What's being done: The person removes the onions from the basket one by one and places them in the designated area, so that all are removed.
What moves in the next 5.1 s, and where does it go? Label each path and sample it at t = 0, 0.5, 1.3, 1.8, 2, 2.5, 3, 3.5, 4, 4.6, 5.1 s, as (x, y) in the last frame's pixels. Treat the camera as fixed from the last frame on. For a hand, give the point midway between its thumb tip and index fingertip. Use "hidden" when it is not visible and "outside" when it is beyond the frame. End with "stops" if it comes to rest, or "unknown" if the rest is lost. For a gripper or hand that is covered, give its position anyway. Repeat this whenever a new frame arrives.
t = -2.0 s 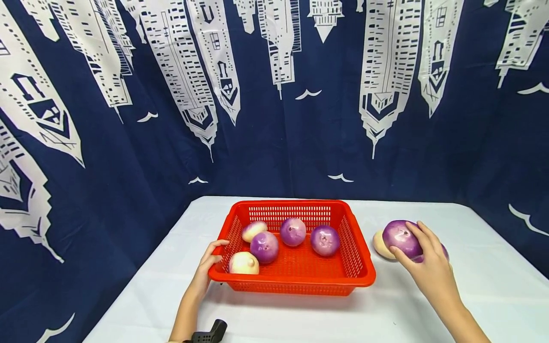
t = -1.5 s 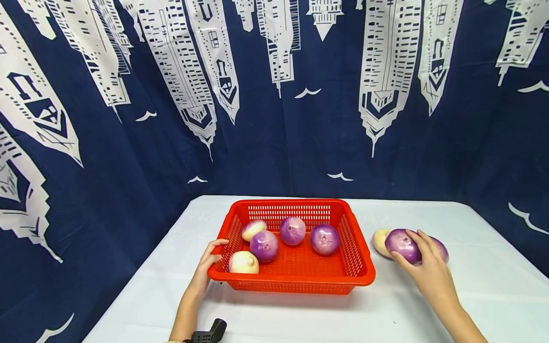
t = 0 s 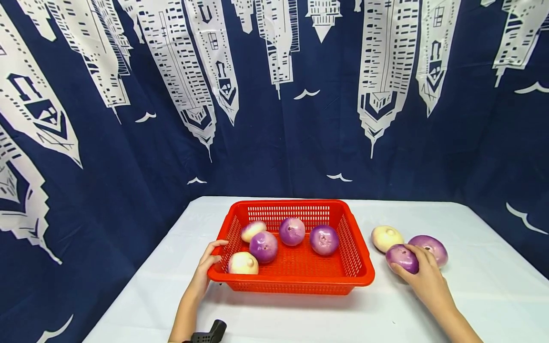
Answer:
right hand: (405, 254) (405, 254) (402, 252) (394, 248) (394, 247) (391, 245) (378, 246) (361, 239) (346, 235) (336, 236) (330, 238)

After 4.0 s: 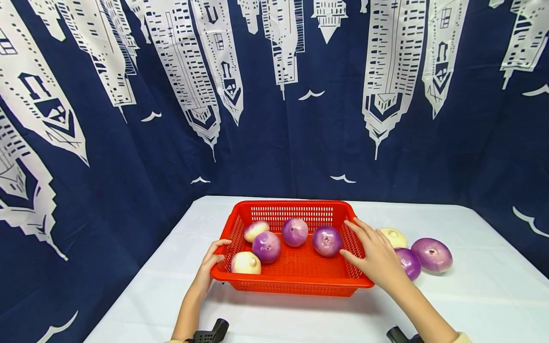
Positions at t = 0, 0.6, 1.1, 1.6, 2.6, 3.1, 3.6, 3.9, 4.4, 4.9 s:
right hand: (350, 237) (339, 237) (333, 239) (328, 243) (330, 247) (333, 248) (328, 246) (325, 245) (321, 239) (322, 236)

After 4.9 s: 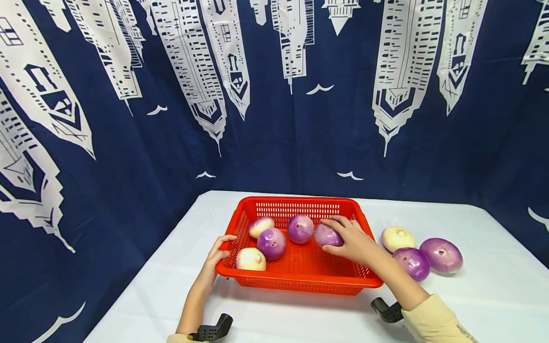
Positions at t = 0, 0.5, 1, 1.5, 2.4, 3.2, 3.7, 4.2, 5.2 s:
large purple onion: (330, 234) (335, 229) (344, 232) (370, 238) (449, 263) (459, 283) stops
right hand: (329, 235) (336, 229) (347, 233) (372, 241) (452, 260) (461, 273) (456, 275) unknown

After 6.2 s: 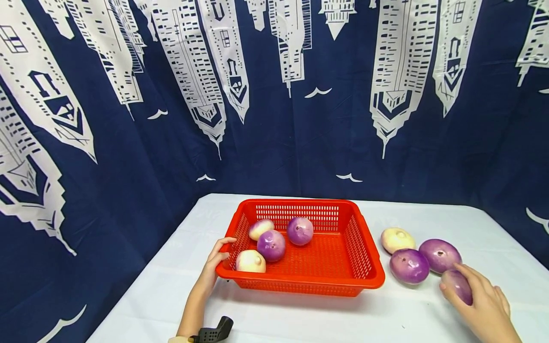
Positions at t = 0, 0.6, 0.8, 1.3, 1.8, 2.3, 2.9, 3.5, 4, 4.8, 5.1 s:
right hand: (456, 273) (440, 269) (431, 269) (403, 268) (361, 265) (324, 258) (287, 251) (259, 249) (247, 250) (250, 264) (251, 264)

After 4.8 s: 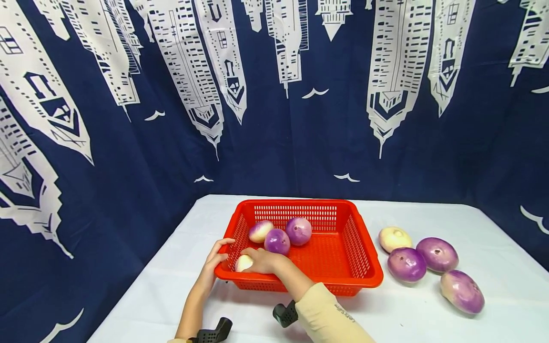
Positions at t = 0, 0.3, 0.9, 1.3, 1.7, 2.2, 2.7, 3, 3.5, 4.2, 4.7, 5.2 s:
half white, half purple onion: (249, 266) (249, 265) (248, 263) (249, 260) (249, 254) (252, 247) (259, 237) (266, 232) (288, 223) (326, 230) (360, 239) (406, 262)
right hand: (248, 264) (249, 265) (249, 262) (248, 259) (248, 251) (251, 242) (260, 231) (267, 225) (289, 217) (329, 224) (369, 237) (410, 257)

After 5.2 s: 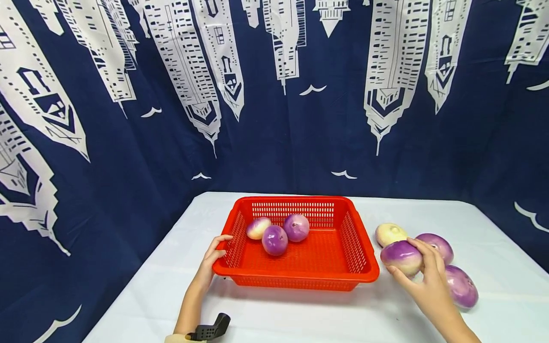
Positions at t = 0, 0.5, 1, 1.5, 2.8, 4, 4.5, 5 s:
half white, half purple onion: (402, 258) (420, 279) (422, 284) (424, 287) stops
right hand: (406, 253) (423, 272) (423, 280) (429, 281) (371, 258) (292, 229) (279, 230) (276, 235)

